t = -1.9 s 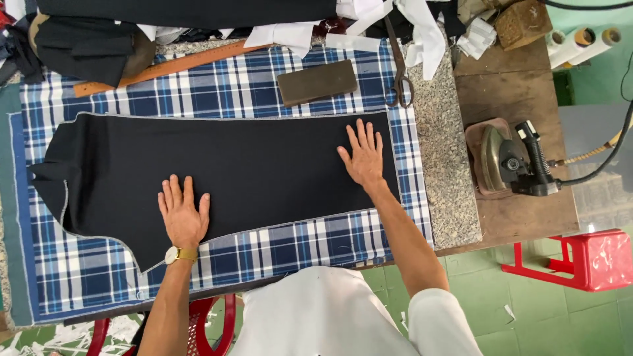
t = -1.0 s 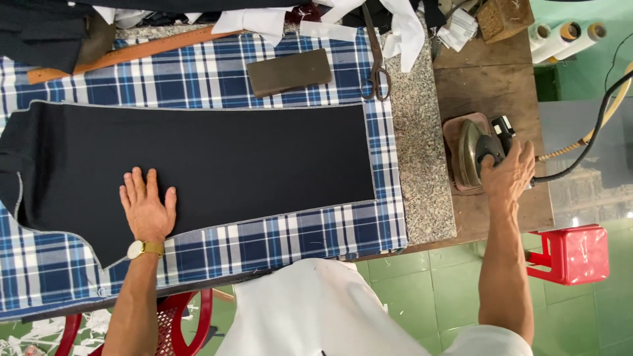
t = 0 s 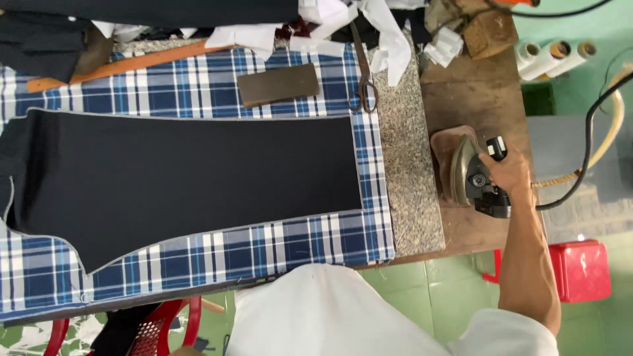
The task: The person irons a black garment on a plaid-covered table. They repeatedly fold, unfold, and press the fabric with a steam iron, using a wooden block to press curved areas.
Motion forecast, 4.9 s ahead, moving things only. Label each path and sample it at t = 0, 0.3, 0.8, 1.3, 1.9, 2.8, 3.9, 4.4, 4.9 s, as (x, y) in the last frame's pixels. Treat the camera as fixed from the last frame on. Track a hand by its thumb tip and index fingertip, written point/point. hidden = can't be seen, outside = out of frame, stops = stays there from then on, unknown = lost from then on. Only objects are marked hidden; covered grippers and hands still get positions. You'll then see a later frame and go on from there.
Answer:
steam iron with black handle: (480, 176) (442, 212) (258, 210) (291, 155) (348, 190) (130, 237) (273, 225) (97, 231) (90, 260)
left hand: outside/(322, 272) (243, 311)/(236, 254) (155, 198)/(131, 176) (154, 201)/(133, 178) (152, 200)/(132, 178) (36, 274)/(30, 268) (89, 281)/(76, 271) (95, 292)/(78, 281) (47, 313)/(37, 309)
right hand: (482, 155)/(494, 151) (440, 183)/(454, 167) (223, 203)/(239, 186) (273, 129)/(292, 124) (341, 160)/(359, 154) (91, 260)/(98, 237) (263, 207)/(283, 189) (60, 236)/(76, 210) (56, 290)/(68, 269)

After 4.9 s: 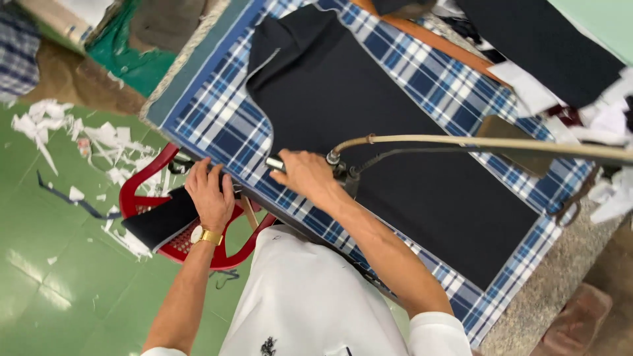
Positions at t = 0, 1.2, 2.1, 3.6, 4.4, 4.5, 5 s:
steam iron with black handle: (312, 175) (496, 316) (412, 123) (474, 221) (370, 71) (369, 72) (421, 152)
left hand: (230, 174)/(224, 165) (420, 215)/(419, 205) (343, 174)/(342, 162) (342, 173)/(340, 161) (300, 144)/(294, 124) stops
right hand: (275, 176)/(284, 164) (498, 293)/(503, 293) (387, 93)/(401, 93) (469, 192)/(481, 192) (350, 30)/(367, 40) (354, 28)/(369, 40) (407, 118)/(418, 132)

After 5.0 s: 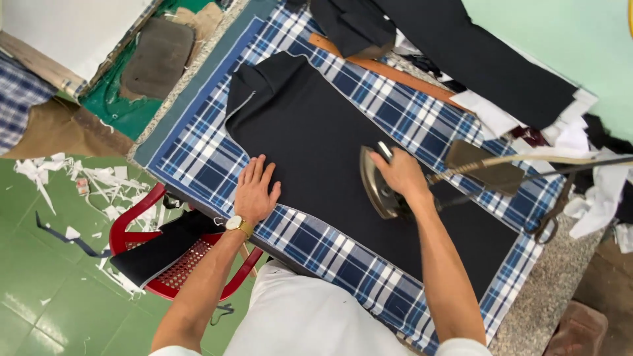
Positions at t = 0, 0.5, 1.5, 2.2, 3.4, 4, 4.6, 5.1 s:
steam iron with black handle: (388, 183) (483, 270) (316, 151) (377, 247) (345, 174) (334, 118) (397, 238) (490, 298)
left hand: (279, 182)/(274, 164) (279, 184)/(273, 166) (250, 183)/(243, 170) (236, 185)/(230, 172) (261, 153)/(256, 141) (257, 151)/(252, 140) (259, 158)/(257, 142) (258, 158)/(255, 143)
right hand: (371, 153)/(385, 164) (495, 237)/(494, 256) (285, 128)/(306, 129) (354, 235)/(368, 227) (320, 151)/(338, 150) (313, 88)/(332, 95) (387, 217)/(401, 217) (504, 266)/(504, 290)

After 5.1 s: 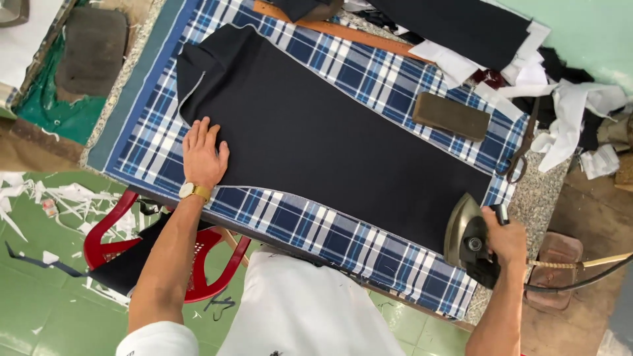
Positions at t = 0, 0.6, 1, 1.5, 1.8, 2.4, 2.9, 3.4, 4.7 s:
steam iron with black handle: (473, 240) (298, 178) (240, 116) (316, 91) (395, 157) (456, 235) (318, 197) (222, 148) (483, 259)
left hand: (223, 141)/(218, 126) (209, 156)/(206, 145) (220, 188)/(215, 179) (220, 188)/(215, 180) (221, 189)/(216, 181) (220, 192)/(216, 184) (216, 192)/(202, 186) (200, 197)/(200, 186) (207, 193)/(206, 187)
right hand: (482, 207)/(485, 231) (269, 176)/(284, 163) (214, 103)/(236, 99) (301, 64)/(318, 74) (386, 125)/(399, 140) (458, 199)/(465, 221) (290, 183)/(308, 173) (188, 143)/(209, 135) (472, 228)/(478, 242)

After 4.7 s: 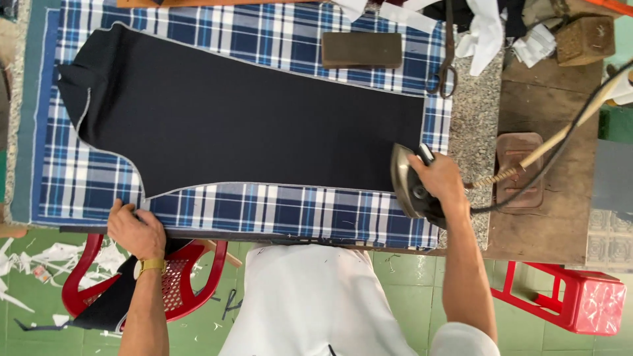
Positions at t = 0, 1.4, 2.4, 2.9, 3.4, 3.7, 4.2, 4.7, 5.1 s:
steam iron with black handle: (418, 185) (528, 169) stops
black trouser fabric piece: (232, 124) (232, 124) (199, 157) (234, 210) (203, 238) (212, 168) (227, 145) (224, 145) (231, 161)
left hand: (138, 211)/(134, 206) (181, 215)/(167, 209) (259, 172)/(261, 144) (195, 301)/(180, 305) (9, 275)/(19, 260) (44, 108)/(37, 111) (186, 171)/(165, 163) (185, 183)/(181, 182) (197, 201)/(190, 194)
right hand: (409, 157)/(423, 170) (412, 119)/(411, 112) (286, 188)/(280, 177) (285, 170)/(251, 174) (371, 198)/(361, 191) (341, 130)/(342, 122) (335, 192)/(336, 180) (327, 192)/(328, 191) (343, 212)/(346, 214)

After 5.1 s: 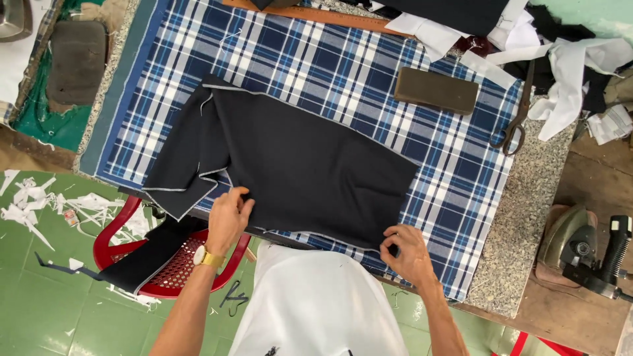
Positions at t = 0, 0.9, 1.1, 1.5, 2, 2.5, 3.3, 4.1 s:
black trouser fabric piece: (287, 168) (293, 171) (291, 166) (296, 188) (301, 181) (276, 180) (293, 164) (288, 167)
left hand: (248, 198)/(243, 190) (180, 172)/(178, 169) (139, 154)/(140, 153) (111, 91)/(112, 103) (152, 50)/(144, 65) (92, 63)/(71, 90) (238, 162)/(209, 147) (256, 180)/(234, 155)
right hand: (382, 244)/(385, 247) (394, 209)/(401, 210) (423, 208)/(428, 207) (463, 253)/(467, 255) (445, 221)/(457, 205) (458, 205)/(462, 204) (443, 242)/(462, 245) (465, 266)/(475, 266)

